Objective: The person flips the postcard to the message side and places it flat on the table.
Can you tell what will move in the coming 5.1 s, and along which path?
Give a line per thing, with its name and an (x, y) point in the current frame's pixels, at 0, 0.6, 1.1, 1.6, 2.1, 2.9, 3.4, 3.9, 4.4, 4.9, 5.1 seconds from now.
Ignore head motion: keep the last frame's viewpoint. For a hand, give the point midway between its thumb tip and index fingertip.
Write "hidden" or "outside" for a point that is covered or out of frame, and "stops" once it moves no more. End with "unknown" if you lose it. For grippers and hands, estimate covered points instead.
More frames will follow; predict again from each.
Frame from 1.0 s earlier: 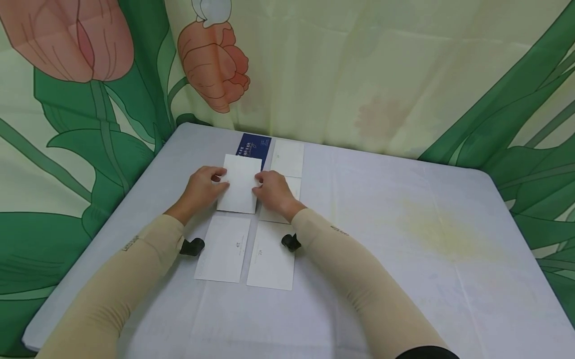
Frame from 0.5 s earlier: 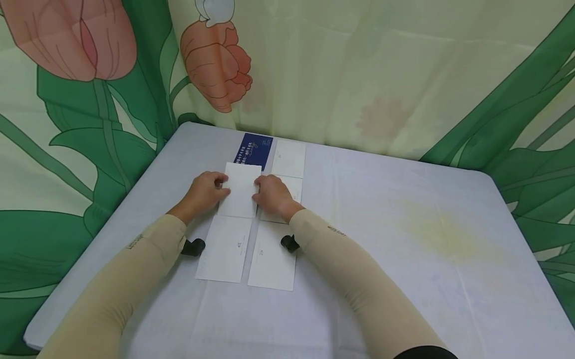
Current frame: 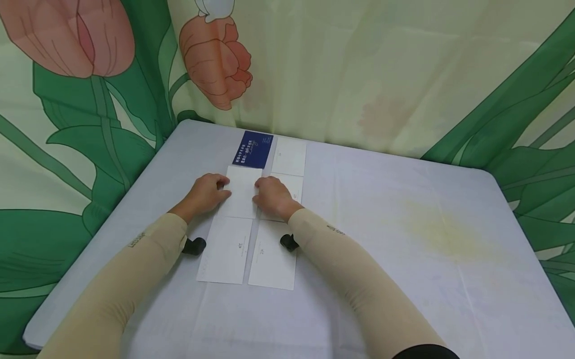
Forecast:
postcard with blue front and white back: (253, 149) (253, 149) (253, 149) (253, 149) (253, 149) (255, 148) (255, 145) (253, 147) (251, 146) (251, 139) (249, 138)
left hand: (231, 187) (233, 187) (233, 187) (235, 164) (242, 155) (246, 158) (242, 155) (242, 150) (237, 145) (234, 134) (233, 131)
right hand: (259, 191) (257, 191) (257, 191) (266, 167) (266, 161) (263, 159) (262, 156) (267, 152) (268, 145) (272, 135) (271, 136)

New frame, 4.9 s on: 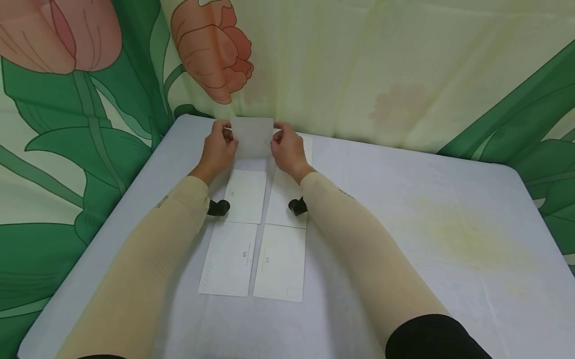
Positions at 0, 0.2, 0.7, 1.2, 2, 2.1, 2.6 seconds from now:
postcard with blue front and white back: (252, 138) (250, 136) (255, 135) (256, 141) (256, 146) stops
left hand: (234, 132) (233, 128) (241, 131) (245, 140) (247, 149) stops
right hand: (276, 132) (275, 132) (274, 136) (273, 142) (269, 153) stops

